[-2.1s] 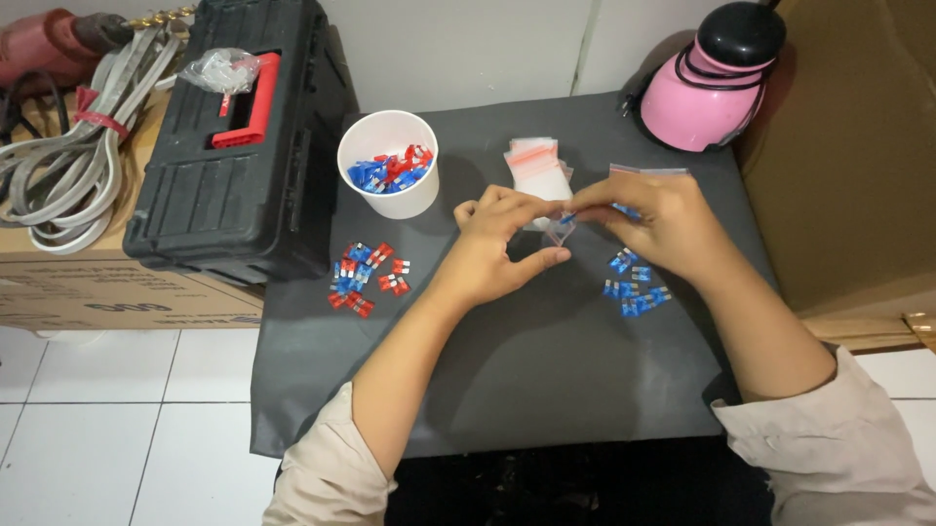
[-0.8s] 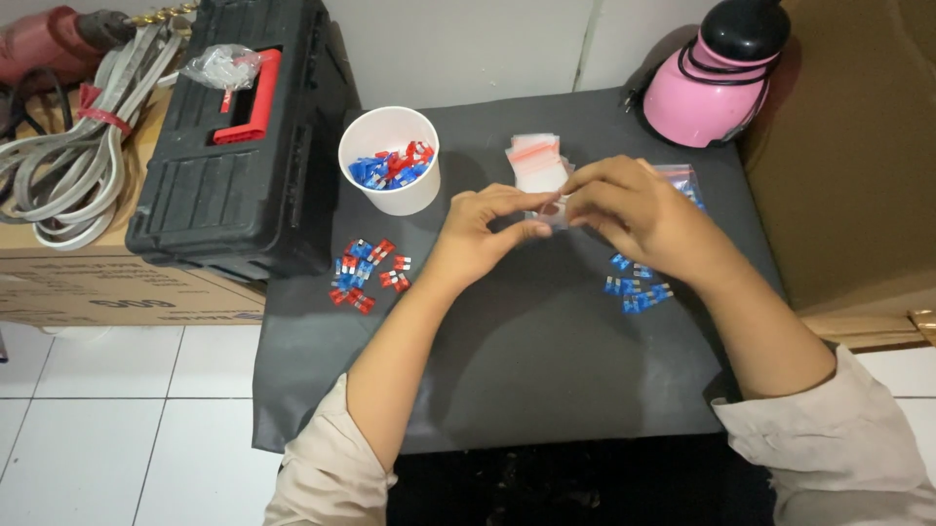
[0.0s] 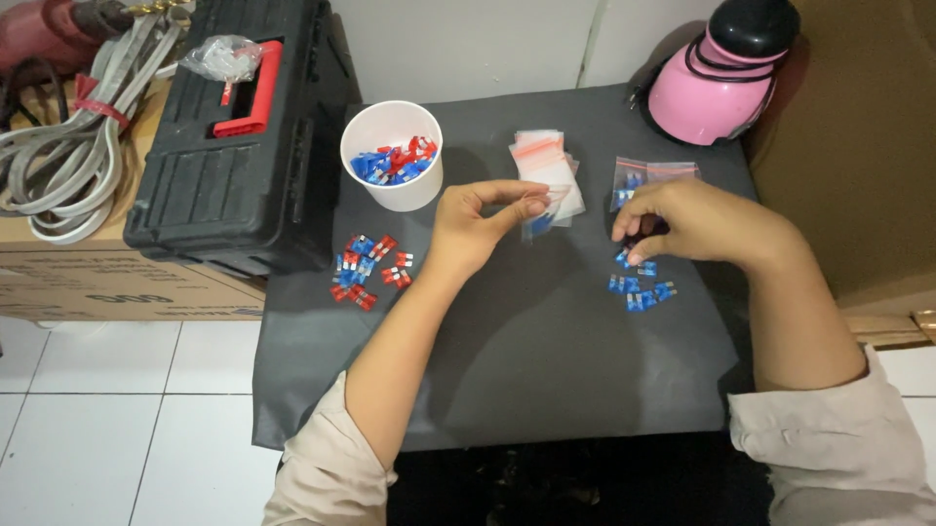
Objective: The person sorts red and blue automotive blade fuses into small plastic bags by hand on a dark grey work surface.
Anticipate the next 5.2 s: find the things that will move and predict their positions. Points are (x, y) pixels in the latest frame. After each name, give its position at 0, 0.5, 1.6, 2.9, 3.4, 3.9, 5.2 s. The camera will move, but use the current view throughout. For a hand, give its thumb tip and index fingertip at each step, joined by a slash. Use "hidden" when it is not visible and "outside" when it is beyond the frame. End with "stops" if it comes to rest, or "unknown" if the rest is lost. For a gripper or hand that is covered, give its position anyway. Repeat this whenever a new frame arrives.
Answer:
small clear zip bag: (541, 215) (545, 206) (552, 225) (562, 190) (543, 183) (546, 194) (571, 241)
left hand: (543, 203)/(543, 191) (542, 203)/(540, 196) (563, 224)/(553, 201) (559, 214)/(567, 193) (531, 191)/(546, 172) (537, 197)/(519, 202) (569, 243)/(556, 223)
right hand: (633, 261)/(620, 245) (620, 273)/(625, 267) (589, 194)/(588, 191) (573, 212)/(579, 181) (621, 202)/(628, 207) (622, 253)/(631, 250) (582, 210)/(574, 204)

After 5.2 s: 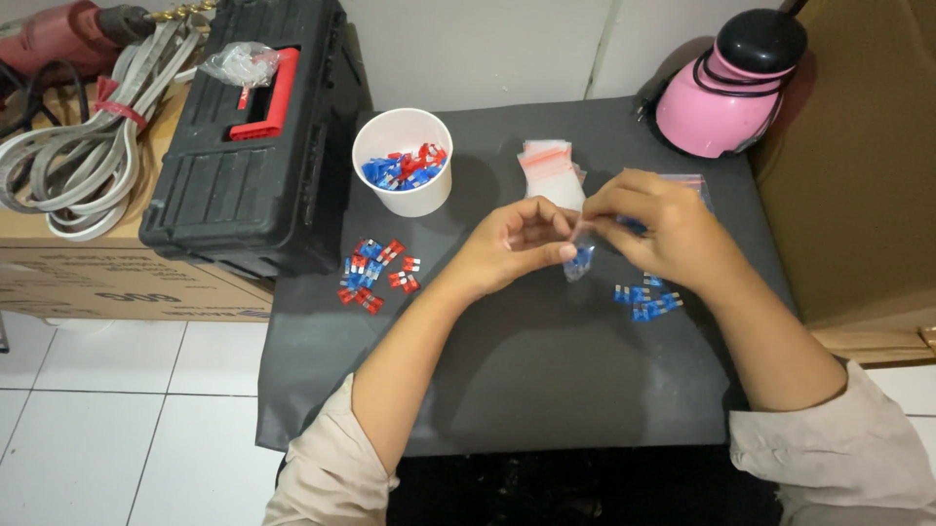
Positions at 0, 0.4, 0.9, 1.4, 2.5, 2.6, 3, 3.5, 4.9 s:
small clear zip bag: (579, 251) (569, 247) (568, 236) (566, 238) (537, 189) (514, 192) (542, 231) (537, 235) (552, 242)
blue blade fuse: hidden hidden (587, 217) (571, 231) hidden hidden hidden hidden hidden
blue blade fuse: (622, 294) (622, 294) (622, 294) (622, 294) (622, 294) (622, 294) (622, 294) hidden (559, 231)
left hand: (577, 253)/(565, 234) (586, 267)/(589, 203) (579, 264)/(581, 205) (578, 262)/(582, 203) (543, 217)/(534, 147) (507, 201)/(499, 138) (559, 248)/(562, 199) (555, 235)/(546, 195) (568, 248)/(566, 217)
right hand: (591, 221)/(583, 215) (593, 225)/(589, 222) (589, 218)/(591, 211) (577, 220)/(576, 215) (607, 198)/(612, 201) (636, 174)/(638, 192) (628, 295)/(612, 280) (558, 302)/(557, 287) (570, 219)/(564, 223)

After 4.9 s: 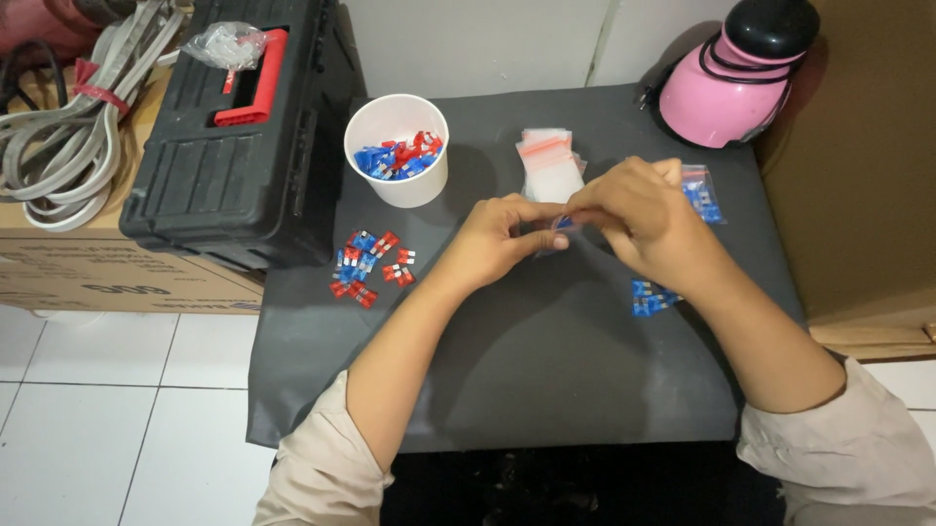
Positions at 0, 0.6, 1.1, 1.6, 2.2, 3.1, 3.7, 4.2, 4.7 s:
small clear zip bag: (554, 234) (556, 230) (553, 236) (557, 239) (558, 223) (557, 237) (528, 183) (546, 205) (558, 232)
blue blade fuse: (657, 272) (657, 272) (657, 272) (657, 272) (657, 272) (657, 272) (652, 270) (614, 197) (568, 220)
left hand: (571, 240)/(569, 207) (566, 237)/(568, 207) (558, 215)/(577, 204) (563, 241)/(569, 218) (561, 232)/(566, 184) (581, 254)/(579, 201) (554, 210)/(532, 152) (566, 233)/(563, 181) (584, 259)/(580, 204)
right hand: (574, 210)/(568, 214) (584, 200)/(572, 204) (568, 236)/(576, 224) (571, 216)/(574, 217) (569, 213)/(568, 198) (586, 222)/(587, 212) (661, 282)/(660, 270) (622, 196)/(625, 189) (593, 210)/(579, 215)

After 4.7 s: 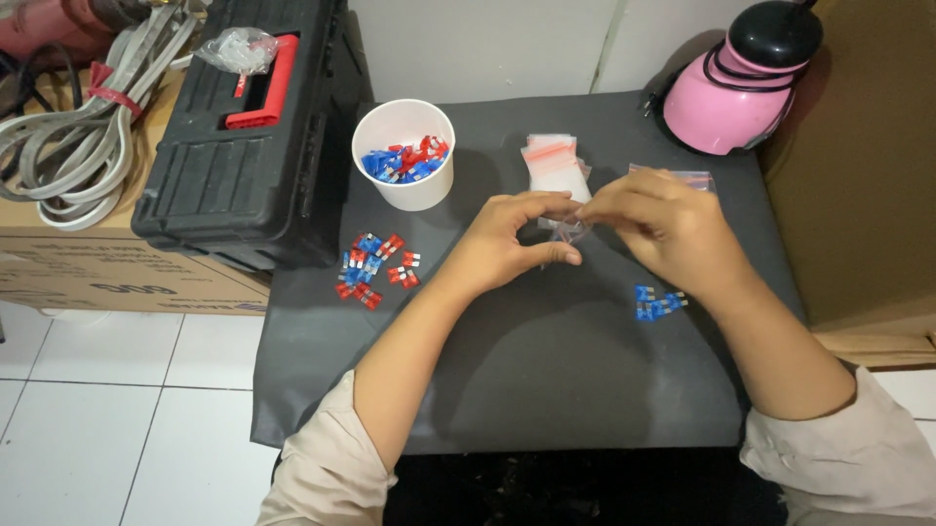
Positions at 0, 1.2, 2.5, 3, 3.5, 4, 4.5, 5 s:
small clear zip bag: (563, 234) (542, 208) (562, 215) (562, 241) (564, 247) (566, 248) (532, 196) (546, 201)
blue blade fuse: (645, 292) (645, 292) (593, 212) hidden hidden hidden hidden hidden
left hand: (588, 260)/(585, 206) (557, 208)/(551, 170) (576, 239)/(573, 193) (582, 255)/(580, 213) (583, 252)/(581, 212) (583, 254)/(584, 214) (543, 209)/(541, 165) (544, 205)/(555, 161)
right hand: (598, 212)/(584, 216) (627, 268)/(635, 262) (600, 217)/(596, 203) (593, 203)/(583, 205) (588, 224)/(569, 212) (595, 219)/(565, 209) (668, 300)/(662, 278) (680, 305)/(684, 289)

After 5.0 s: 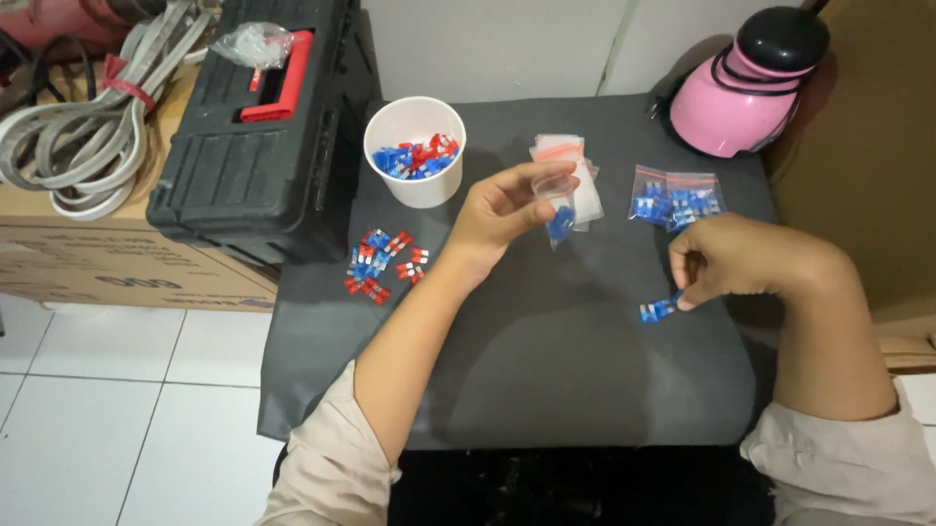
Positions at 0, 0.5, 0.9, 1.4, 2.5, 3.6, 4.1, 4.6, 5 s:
small clear zip bag: (556, 206) (569, 231) (571, 247) (553, 222) (564, 237) (568, 225) (544, 198) (568, 225) (582, 244)
blue blade fuse: (680, 300) (622, 205) (586, 226) hidden hidden hidden hidden hidden hidden
blue blade fuse: (663, 308) (663, 308) (663, 308) (663, 308) (663, 308) (663, 308) (653, 309) (620, 219) (599, 221)
left hand: (554, 210)/(565, 166) (584, 240)/(591, 203) (598, 252)/(597, 219) (569, 214)/(576, 190) (581, 239)/(588, 200) (570, 227)/(585, 193) (520, 175)/(556, 155) (576, 244)/(588, 209) (582, 268)/(603, 237)
right hand: (685, 311)/(689, 295) (626, 204)/(627, 199) (609, 214)/(588, 221) (622, 251)/(625, 255) (609, 321)/(612, 306) (628, 203)/(618, 207) (661, 326)/(659, 305) (619, 222)/(624, 211) (614, 218)/(607, 214)

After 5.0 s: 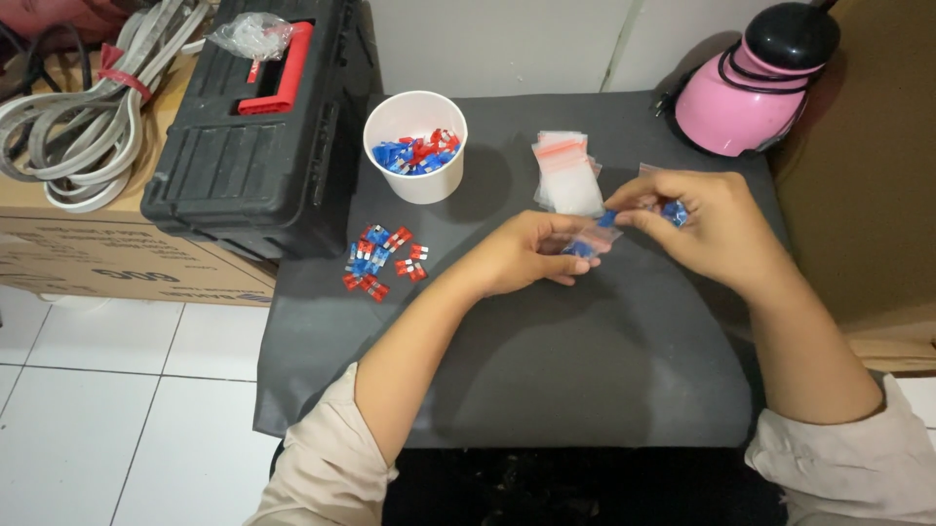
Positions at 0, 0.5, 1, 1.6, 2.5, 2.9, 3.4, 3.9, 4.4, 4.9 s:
small clear zip bag: (588, 241) (591, 238) (587, 246) (589, 231) (579, 193) (580, 194) (586, 212) (587, 226) (594, 215) (595, 207)
blue blade fuse: (607, 218) (612, 225) (596, 233) hidden hidden hidden hidden hidden hidden hidden
left hand: (588, 266)/(610, 234) (590, 260)/(612, 227) (587, 236)/(614, 222) (593, 254)/(603, 194) (584, 216)/(569, 183) (572, 208)/(568, 185) (582, 209)/(592, 186) (596, 237)/(598, 216) (592, 252)/(593, 203) (584, 242)/(583, 202)
right hand: (622, 215)/(615, 210) (625, 216)/(618, 219) (619, 221)/(607, 216) (616, 215)/(617, 201) (596, 202)/(600, 183) (597, 203)/(603, 179) (607, 191)/(609, 185) (609, 196)/(610, 189) (610, 188)/(622, 171) (586, 215)/(597, 178)

